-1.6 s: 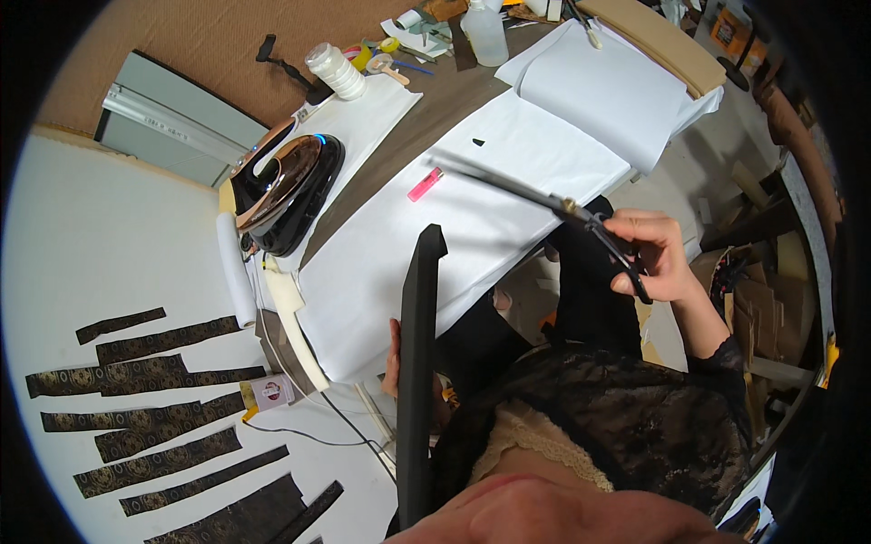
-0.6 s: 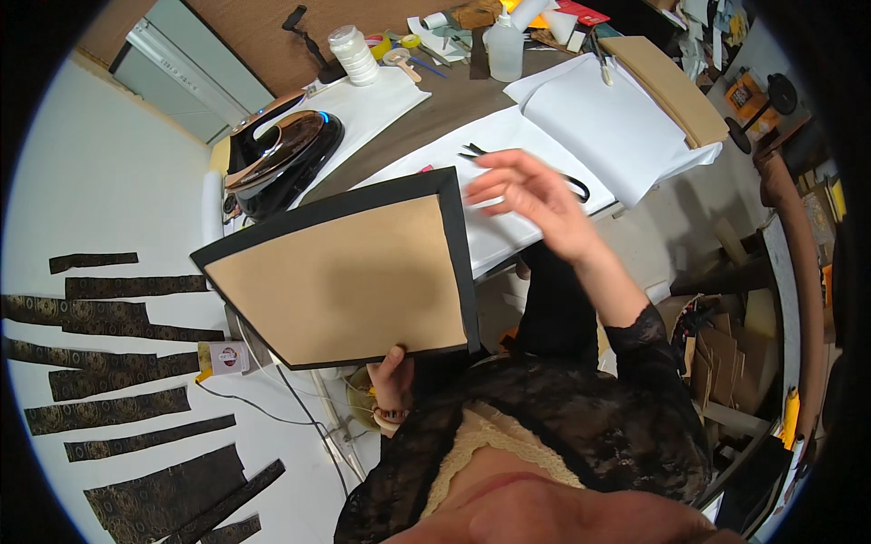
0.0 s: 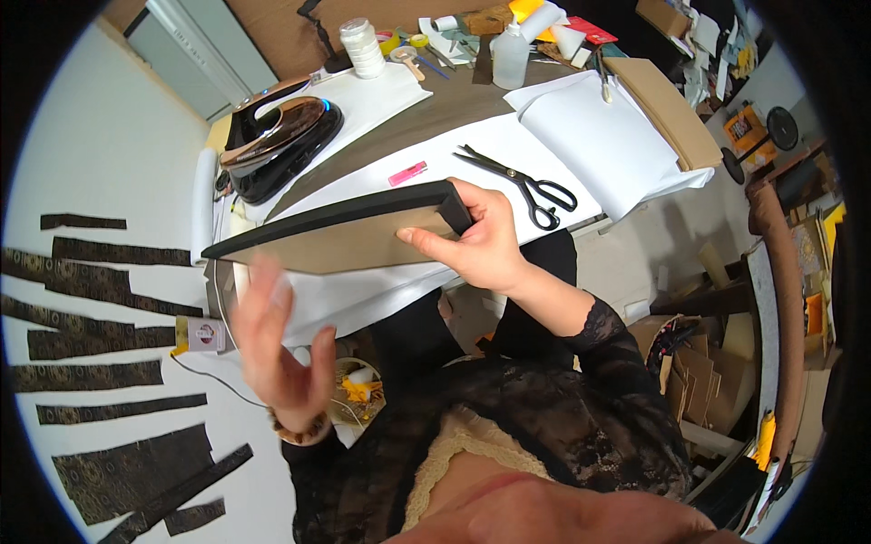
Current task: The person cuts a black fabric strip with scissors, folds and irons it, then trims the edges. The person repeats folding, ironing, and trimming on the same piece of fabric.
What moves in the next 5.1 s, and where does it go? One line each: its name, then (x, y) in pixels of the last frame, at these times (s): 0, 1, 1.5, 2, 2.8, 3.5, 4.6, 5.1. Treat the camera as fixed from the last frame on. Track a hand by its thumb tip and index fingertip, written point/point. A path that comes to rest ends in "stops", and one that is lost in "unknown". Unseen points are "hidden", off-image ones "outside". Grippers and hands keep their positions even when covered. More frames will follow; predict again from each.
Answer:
black tailor's scissors: (514, 175) (514, 175) (514, 175) (514, 175) (512, 176) (579, 171) (533, 206) (625, 294)
tan panel with black fabric edging: (351, 235) (367, 273) (352, 316) (356, 308) (403, 253) (453, 241) (445, 346) (455, 353)
left hand: (340, 316)/(310, 278) (330, 256)/(299, 255) (332, 319)/(294, 317) (335, 298)/(304, 302) (420, 217)/(376, 214) (468, 243)/(427, 255) (467, 244)/(494, 266) (479, 263)/(507, 268)
right hand: (409, 234)/(414, 213) (469, 146)/(467, 146) (454, 144)/(457, 141) (509, 234)/(504, 230) (548, 201)/(548, 184) (577, 222)/(597, 197) (520, 280)/(541, 251) (639, 345)/(647, 310)

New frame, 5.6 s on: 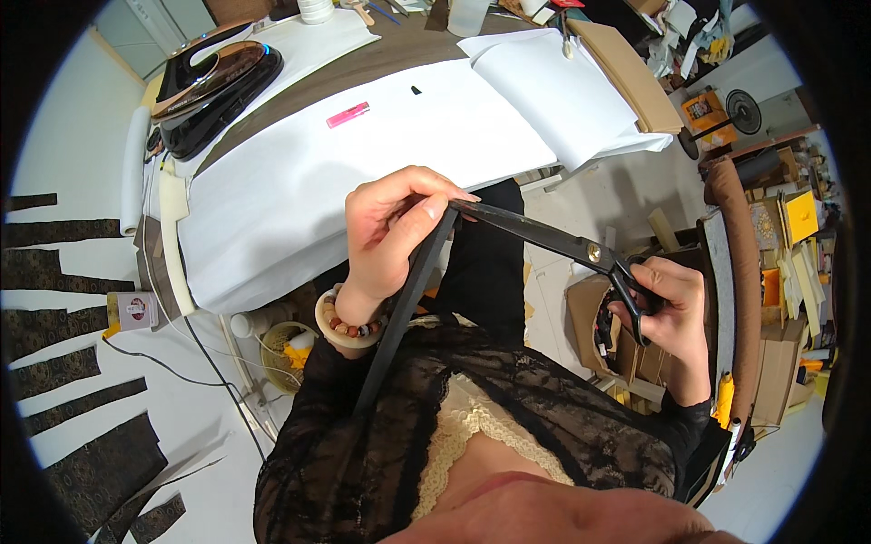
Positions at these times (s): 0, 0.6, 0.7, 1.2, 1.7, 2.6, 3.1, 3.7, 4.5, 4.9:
black tailor's scissors: (591, 253) (592, 260) (593, 262) (589, 264) (585, 263) (582, 259) (577, 260) (606, 216) (451, 102) (459, 106)
tan panel with black fabric edging: (407, 302) (407, 306) (407, 307) (406, 307) (404, 307) (399, 308) (396, 308) (391, 307) (329, 293) (251, 235)
left hand: (437, 198)/(462, 199) (436, 202)/(463, 202) (435, 202)/(462, 202) (430, 205)/(458, 201) (430, 208)/(458, 201) (420, 209)/(449, 198) (416, 210)/(444, 200) (411, 211)/(442, 201) (305, 273)/(296, 206) (82, 284)/(63, 240)
right hand: (614, 304)/(624, 272) (621, 314)/(628, 280) (621, 315)/(629, 283) (619, 316)/(625, 287) (613, 313)/(618, 281) (608, 303)/(616, 274) (604, 303)/(611, 277) (606, 269)/(619, 244) (475, 140)/(478, 125) (363, 208)/(340, 201)

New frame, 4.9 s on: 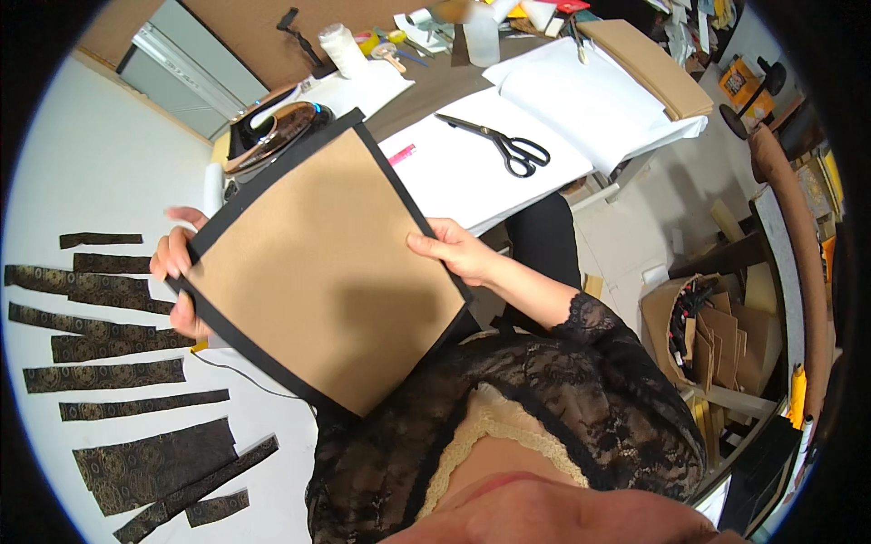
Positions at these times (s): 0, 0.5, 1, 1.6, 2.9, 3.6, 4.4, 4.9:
black tailor's scissors: (489, 133) (489, 133) (489, 133) (489, 133) (526, 152) (502, 170) (478, 185) (497, 196)
tan panel with black fabric edging: (324, 269) (404, 236) (415, 294) (454, 329) (463, 330) stops
left hand: (180, 301)/(161, 270) (380, 186)/(321, 143) (411, 193)/(435, 152) (462, 265)/(488, 234) (453, 125)/(445, 121) (284, 336)/(285, 342) (242, 318)/(240, 320) (390, 216)/(391, 222)
right hand: (410, 238)/(394, 234) (467, 271)/(480, 264) (417, 372)/(450, 349) (542, 175)/(538, 175) (536, 201)/(551, 183) (526, 216)/(533, 194) (516, 221)/(526, 185) (549, 206)/(549, 176)

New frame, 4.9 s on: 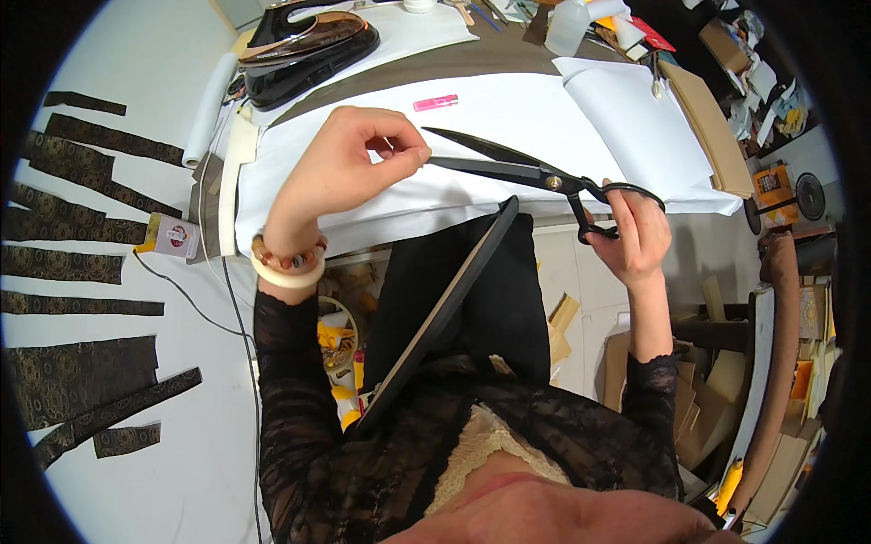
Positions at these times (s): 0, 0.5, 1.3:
black tailor's scissors: (554, 181) (571, 184) (620, 262)
left hand: (422, 152)/(420, 160) (436, 156)/(432, 162) (506, 212)/(513, 201)
right hand: (591, 216)/(611, 185) (601, 226)/(623, 192) (629, 321)/(644, 285)

